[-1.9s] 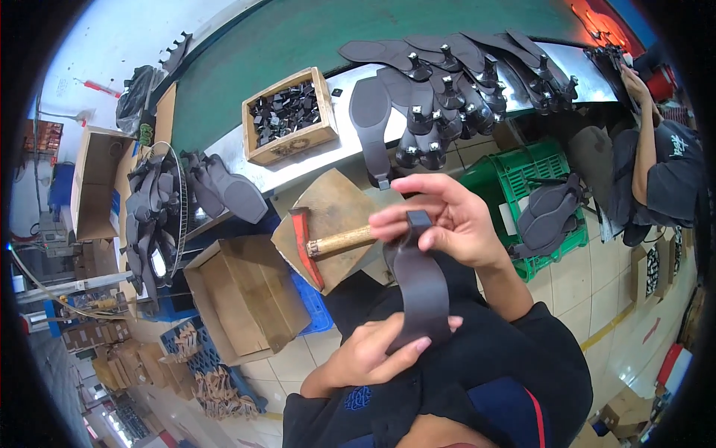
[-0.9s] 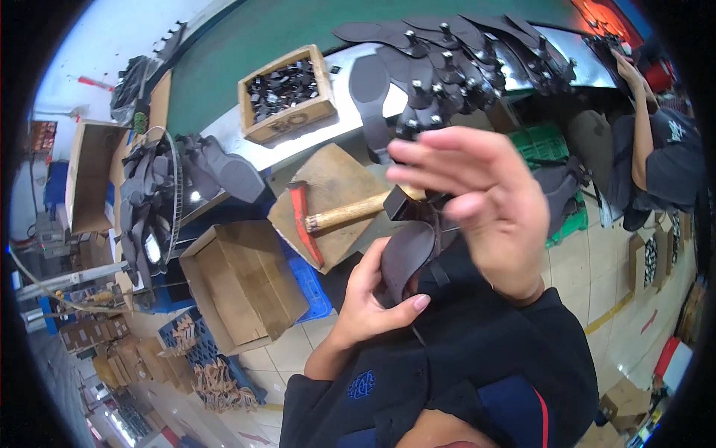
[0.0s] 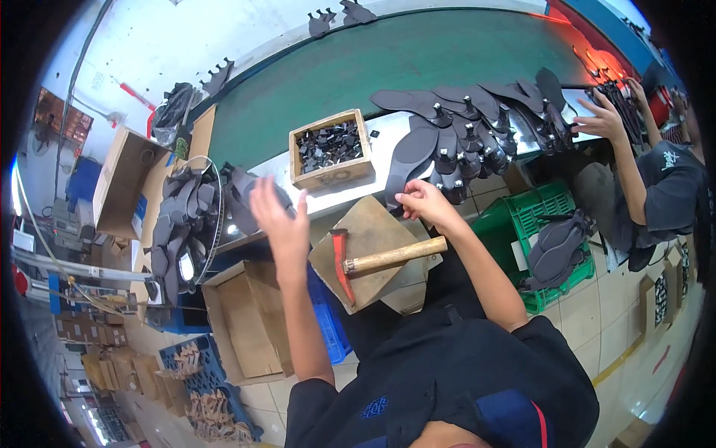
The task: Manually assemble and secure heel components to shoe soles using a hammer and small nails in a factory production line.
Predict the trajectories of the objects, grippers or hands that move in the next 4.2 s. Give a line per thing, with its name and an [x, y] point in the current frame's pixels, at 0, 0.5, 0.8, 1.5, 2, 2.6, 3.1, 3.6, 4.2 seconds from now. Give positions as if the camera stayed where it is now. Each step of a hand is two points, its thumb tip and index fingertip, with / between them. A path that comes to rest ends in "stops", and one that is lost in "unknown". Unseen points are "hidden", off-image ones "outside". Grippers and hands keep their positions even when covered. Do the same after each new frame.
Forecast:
red-headed hammer with wooden handle: [378, 259] [378, 259] [378, 259] [378, 259] [410, 244] [508, 231] [482, 212] [440, 198] [425, 230]
dark square-toed shoe sole: [409, 159] [317, 119] [201, 168] [186, 199] hidden hidden hidden hidden hidden
dark heeled shoe sole: [409, 104] [409, 104] [414, 103] [332, 153] [318, 292] [364, 274] stops
small black heel tip: hidden hidden hidden hidden hidden hidden [317, 148] [370, 234] [376, 273]
left hand: [302, 195]/[267, 177] [317, 165]/[321, 154] [197, 188]/[201, 182] [325, 208]/[257, 173] [273, 251]/[267, 236] [318, 151]/[315, 144] [318, 147]/[314, 146] [372, 242]/[342, 223] [366, 289]/[355, 265]
right hand: [399, 197]/[402, 195] [372, 161]/[364, 150] [439, 103]/[446, 96] [310, 199]/[307, 183] [425, 268]/[437, 251] [492, 236]/[495, 255] [459, 219]/[460, 212] [393, 242]/[383, 224] [381, 283]/[379, 267]

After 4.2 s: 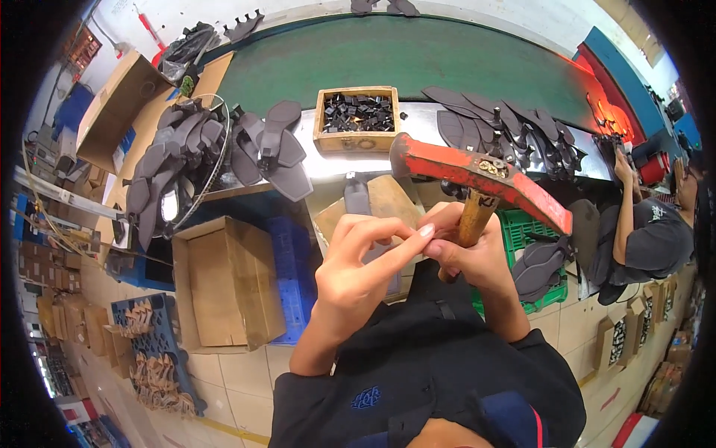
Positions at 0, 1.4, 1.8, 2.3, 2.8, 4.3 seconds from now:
red-headed hammer with wooden handle: [479, 204] [376, 201] [404, 195] [400, 205] [405, 190] [377, 226]
dark heeled shoe sole: [364, 213] [397, 263] [398, 263] [400, 265] [422, 303] [292, 138]
small black heel tip: [426, 235] hidden [368, 205] [368, 213] [395, 258] [279, 96]
left hand: [406, 253]/[418, 219] [369, 215]/[363, 201] [375, 214]/[370, 199] [377, 222]/[341, 178] [398, 271]/[402, 255] [252, 129]/[236, 116]
right hand: [429, 247]/[426, 231] [381, 213]/[367, 194] [415, 224]/[410, 196] [416, 231]/[412, 211] [419, 213]/[408, 184] [474, 108]/[489, 105]

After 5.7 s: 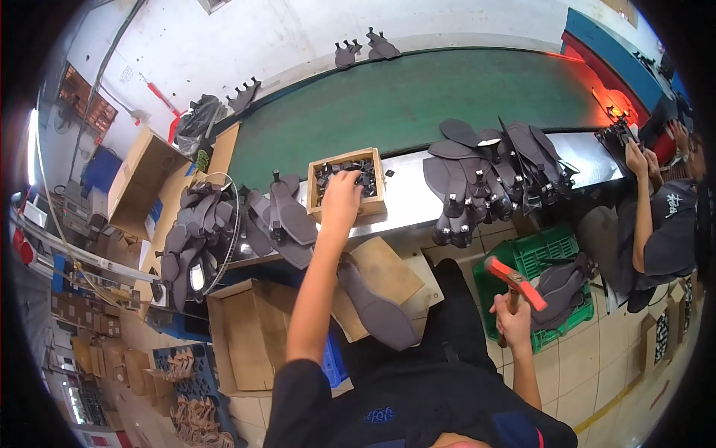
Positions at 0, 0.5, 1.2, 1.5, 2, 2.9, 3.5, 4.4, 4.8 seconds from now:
red-headed hammer with wooden handle: [515, 291] [481, 256] [437, 256] [399, 226] [358, 253] [377, 275] [379, 275] [387, 295] [387, 295]
dark heeled shoe sole: [375, 302] [375, 302] [375, 302] [381, 299] [399, 315] [395, 313] [398, 312] [383, 408] [385, 407]
small black heel tip: hidden [358, 182] [373, 291] [363, 257] [360, 262] [354, 269] [353, 299] [349, 381] [347, 383]
left hand: [361, 190]/[357, 180] [358, 186]/[356, 184] [365, 290]/[358, 278] [354, 263]/[346, 254] [362, 269]/[355, 260] [362, 274]/[354, 263] [370, 283]/[348, 255] [392, 390]/[414, 393] [403, 390]/[418, 398]
right hand: [495, 302]/[494, 310] [463, 267]/[459, 257] [383, 295]/[389, 287] [371, 264]/[371, 255] [365, 265]/[357, 257] [385, 295]/[380, 274] [392, 298]/[382, 277] [409, 383]/[391, 368] [416, 381]/[407, 367]

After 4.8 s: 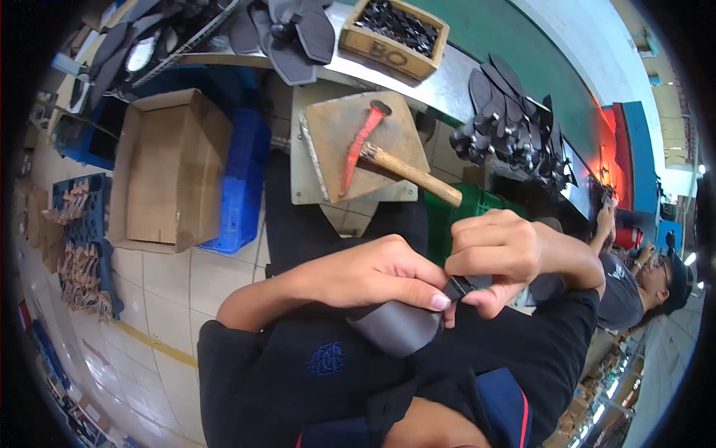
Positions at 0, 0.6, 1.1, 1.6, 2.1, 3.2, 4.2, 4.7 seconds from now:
red-headed hammer with wooden handle: [394, 165] [394, 165] [394, 165] [394, 165] [483, 237] [532, 164] [426, 75] [375, 113]
dark heeled shoe sole: [401, 323] outside outside stops
dark heeled shoe sole: hidden [501, 100] [518, 108] [372, 169] [360, 181] [426, 201] [364, 176] [365, 197]
small black heel tip: [456, 287] [367, 47] outside stops
small black heel tip: hidden hidden hidden hidden hidden [471, 143] [382, 88] hidden
left hand: [441, 304]/[442, 318] outside [459, 123]/[473, 63] [402, 61]/outside [377, 85]/[354, 52] [449, 148]/[459, 135] [367, 114]/[360, 94] [363, 133]/[365, 119]
right hand: [462, 296]/[458, 273] [531, 153]/[534, 152] [535, 97]/[532, 105] [399, 172]/[423, 127] [463, 236]/[466, 247] [487, 165]/[476, 139] [392, 106]/[389, 97] [376, 127]/[368, 105]

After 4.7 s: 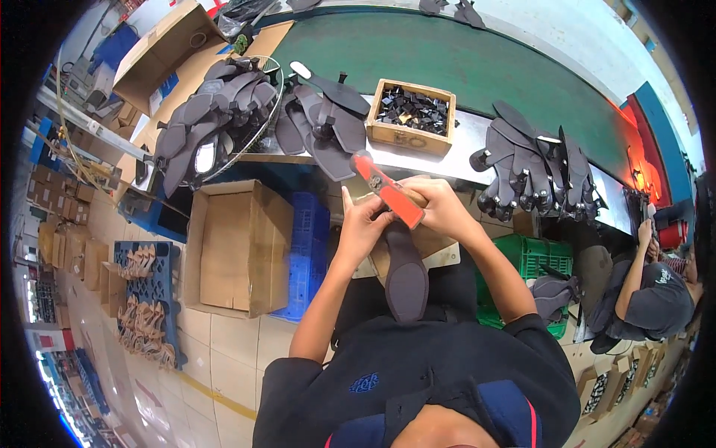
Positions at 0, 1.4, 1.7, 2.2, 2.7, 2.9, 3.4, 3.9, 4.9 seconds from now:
red-headed hammer with wooden handle: [401, 196] [421, 216] [426, 220] [430, 230] stops
dark heeled shoe sole: [405, 267] [407, 271] [413, 273] [424, 345] [442, 383] [444, 394] [430, 377] [482, 274] [522, 113]
small black heel tip: hidden hidden hidden [433, 288] [466, 318] [478, 330] [467, 315] hidden hidden
left hand: [397, 212]/[397, 200] [401, 227]/[360, 170] [398, 229]/[396, 202] [435, 303]/[446, 317] [466, 332]/[473, 346] [474, 345]/[480, 355] [474, 327]/[480, 326] [582, 373]/[615, 333] [391, 215]/[402, 201]
right hand: [404, 207]/[394, 190] [438, 240]/[435, 214] [439, 241]/[436, 221] [438, 274]/[423, 254] [493, 302]/[453, 323] [507, 320]/[467, 335] [489, 324]/[458, 295] [563, 288]/[564, 285] [603, 138]/[596, 148]

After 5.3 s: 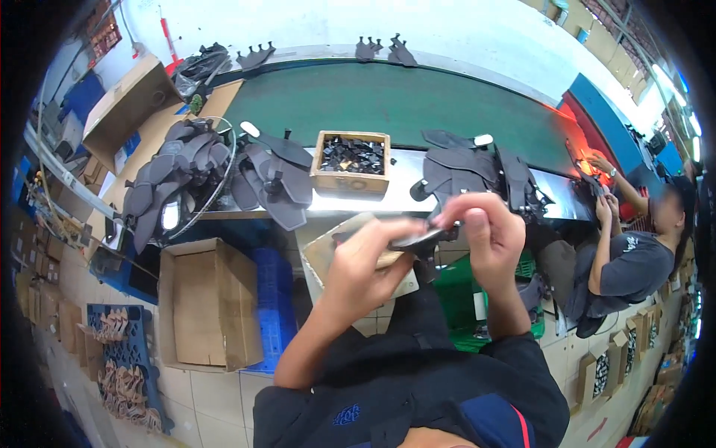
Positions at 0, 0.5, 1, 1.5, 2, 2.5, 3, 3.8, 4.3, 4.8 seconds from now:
red-headed hammer with wooden handle: [342, 237] [432, 261] [442, 317] [483, 243] [480, 215] [466, 214] [368, 196] [378, 213] [437, 221] [379, 254]
dark heeled shoe sole: [420, 241] [378, 275] [382, 265] [382, 265] [382, 265] [382, 265] [377, 277] [380, 283] [375, 285] [385, 290]
small black heel tip: hidden hidden hidden [365, 160] [410, 249] [405, 264] [353, 219] [358, 228] [354, 232] hidden
left hand: [411, 262]/[404, 209] [358, 230]/[345, 215] [342, 166]/[336, 161] [366, 161]/[363, 165] [396, 258]/[395, 247] [392, 283]/[399, 268] [355, 228]/[347, 221] [359, 237]/[352, 229] [361, 243]/[352, 226] [362, 250]/[362, 228]
right hand: [448, 220]/[443, 194] [443, 281]/[460, 276] [424, 324]/[431, 327] [446, 255]/[436, 241] [429, 252]/[418, 234] [414, 271]/[405, 256] [362, 219]/[358, 211] [379, 231]/[374, 214] [426, 263]/[424, 229] [406, 265]/[397, 243]

